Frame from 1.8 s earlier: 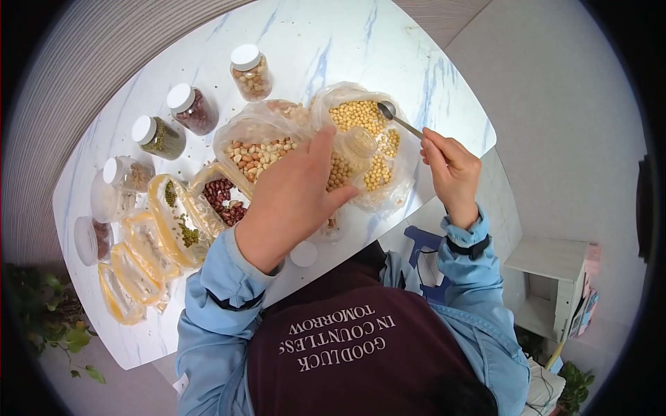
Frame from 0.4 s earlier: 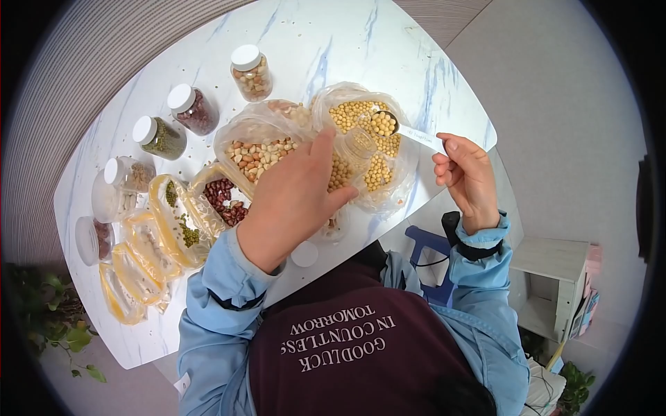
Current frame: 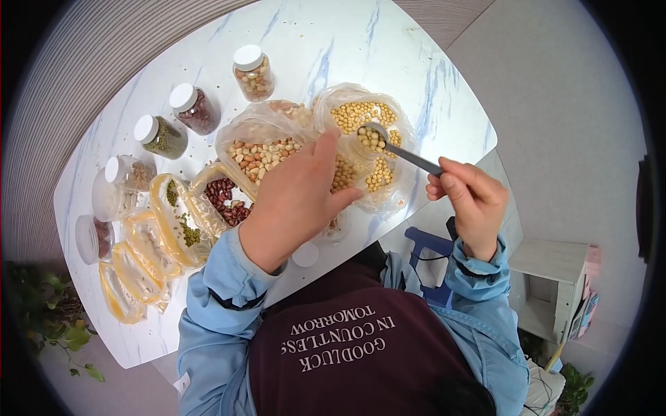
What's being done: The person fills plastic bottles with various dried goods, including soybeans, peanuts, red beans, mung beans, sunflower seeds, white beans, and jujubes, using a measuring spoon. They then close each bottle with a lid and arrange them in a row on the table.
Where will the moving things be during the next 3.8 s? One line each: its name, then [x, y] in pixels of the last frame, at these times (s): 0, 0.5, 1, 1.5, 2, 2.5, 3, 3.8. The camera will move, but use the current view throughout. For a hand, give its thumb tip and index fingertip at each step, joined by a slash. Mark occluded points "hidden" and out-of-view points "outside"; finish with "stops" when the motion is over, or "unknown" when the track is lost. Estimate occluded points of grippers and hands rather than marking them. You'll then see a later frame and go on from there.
clear plastic bottle of soybeans: [348, 164] [347, 162] [346, 162] [346, 163] [346, 164] [349, 161] [337, 155] [312, 139]
metal measuring spoon: [400, 152] [409, 135] [394, 152] [398, 141] [412, 140] [403, 153] [402, 183] [373, 166]
left hand: [352, 192]/[333, 134] [353, 191]/[332, 133] [350, 191]/[331, 134] [350, 191]/[331, 133] [350, 192]/[332, 135] [352, 193]/[333, 134] [345, 187]/[321, 123] [326, 169]/[290, 106]
right hand: [441, 177]/[436, 160] [431, 152]/[429, 141] [417, 160]/[409, 154] [431, 154]/[418, 149] [450, 160]/[437, 149] [441, 186]/[443, 170] [425, 196]/[425, 191] [388, 190]/[386, 182]

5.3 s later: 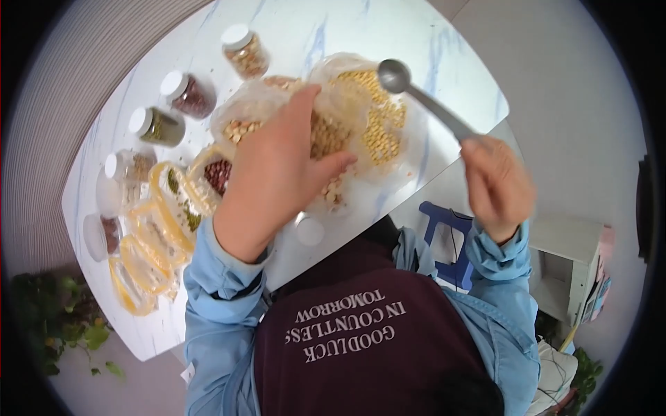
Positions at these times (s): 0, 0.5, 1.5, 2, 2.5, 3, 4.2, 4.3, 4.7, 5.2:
clear plastic bottle of soybeans: [332, 126] [291, 104] [328, 128] [337, 136] [333, 127] stops
metal measuring spoon: [425, 101] [396, 141] [414, 90] [410, 111] [421, 85] [400, 96] [413, 91] [418, 86] [396, 92] [412, 86]
left hand: [345, 160]/[315, 88] [315, 131]/[263, 65] [341, 157]/[310, 92] [349, 166]/[323, 98] [347, 163]/[313, 90] [342, 161]/[311, 87] [345, 163]/[315, 97] stops
right hand: [462, 156]/[462, 142] [431, 147]/[428, 141] [455, 109]/[448, 97] [461, 146]/[459, 129] [451, 110]/[445, 98] [429, 100]/[423, 98] [457, 138]/[451, 118] [447, 116]/[440, 100] [421, 109]/[416, 101] [450, 98]/[442, 91]

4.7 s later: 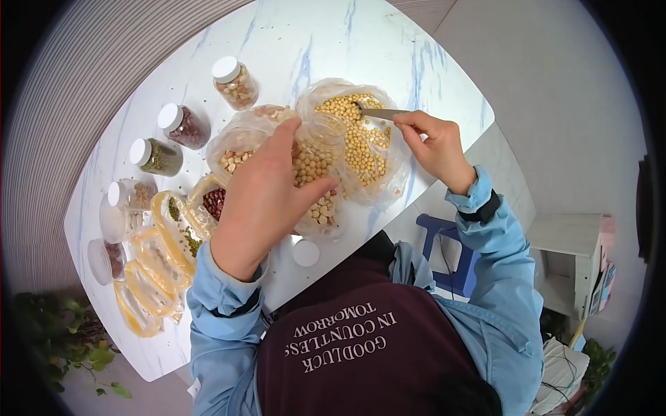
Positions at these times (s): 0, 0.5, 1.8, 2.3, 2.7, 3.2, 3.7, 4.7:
clear plastic bottle of soybeans: [315, 153] [317, 155] [322, 159] stops
metal measuring spoon: [379, 113] [394, 106] [400, 136] [380, 126] [375, 124] [389, 124] [399, 123] [381, 102]
left hand: [330, 185]/[296, 122] [329, 187]/[298, 126] [330, 188]/[303, 131] stops
right hand: [404, 128]/[399, 120] [431, 114]/[423, 108] [421, 156]/[414, 145] [414, 133]/[403, 132] [409, 132]/[398, 127] [425, 140]/[409, 132] [447, 137]/[428, 123] [409, 115]/[402, 102]

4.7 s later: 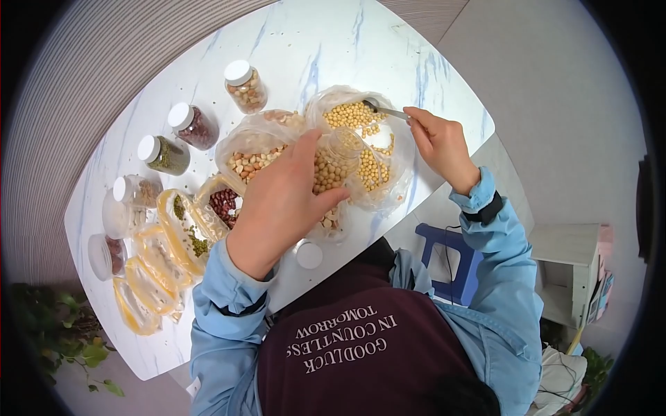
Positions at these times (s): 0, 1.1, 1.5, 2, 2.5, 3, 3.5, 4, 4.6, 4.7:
metal measuring spoon: [387, 111] [405, 116] [392, 141] [400, 143] [396, 170] [381, 160] [378, 146] [399, 129] stops
right hand: [413, 124]/[407, 111] [451, 121]/[434, 113] [447, 151]/[431, 135] [440, 151]/[432, 137] [419, 169]/[418, 171] [400, 153]/[400, 156] [411, 145]/[400, 139] [435, 138]/[422, 130] stops

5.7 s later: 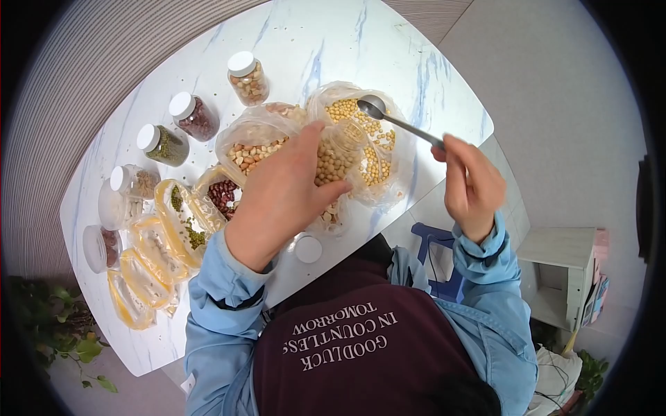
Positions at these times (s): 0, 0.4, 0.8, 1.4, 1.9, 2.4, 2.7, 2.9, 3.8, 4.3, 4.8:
clear plastic bottle of soybeans: [337, 156] [324, 145] [320, 145] [325, 148] [336, 158] [338, 158] [336, 152] [322, 130] [324, 134] [330, 143] [338, 157]
metal measuring spoon: [401, 124] [367, 118] [363, 126] [389, 129] [399, 118] [395, 136] [404, 117] [379, 121] [382, 154] [396, 133] [399, 121]
left hand: [342, 187]/[318, 126] [333, 180]/[306, 116] [330, 178]/[303, 113] [334, 180]/[307, 116] [343, 188]/[318, 127] [346, 187]/[320, 125] [344, 185]/[317, 122] [333, 161]/[298, 98] [331, 163]/[304, 102] [331, 173]/[309, 109] [341, 186]/[319, 126]
right hand: [448, 153]/[440, 135] [403, 136]/[388, 119] [394, 133]/[380, 119] [424, 131]/[412, 127] [447, 123]/[430, 114] [451, 156]/[443, 137] [455, 149]/[447, 129] [420, 135]/[408, 119] [416, 144]/[404, 143] [433, 135]/[419, 130] [453, 123]/[435, 114]

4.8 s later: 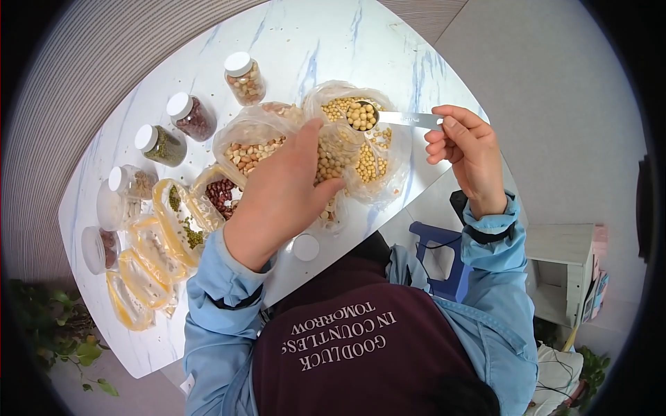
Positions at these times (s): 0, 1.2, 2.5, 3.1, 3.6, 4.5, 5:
clear plastic bottle of soybeans: [334, 154] hidden hidden [331, 150] [336, 155] [302, 130] [293, 127]
metal measuring spoon: [394, 118] [395, 170] [368, 128] [400, 119] [394, 129] [364, 111] [355, 114]
right hand: [448, 119]/[430, 110] [419, 152]/[416, 157] [395, 133]/[391, 132] [437, 136]/[431, 131] [447, 157]/[441, 146] [398, 123]/[387, 109] [383, 112]/[372, 102]

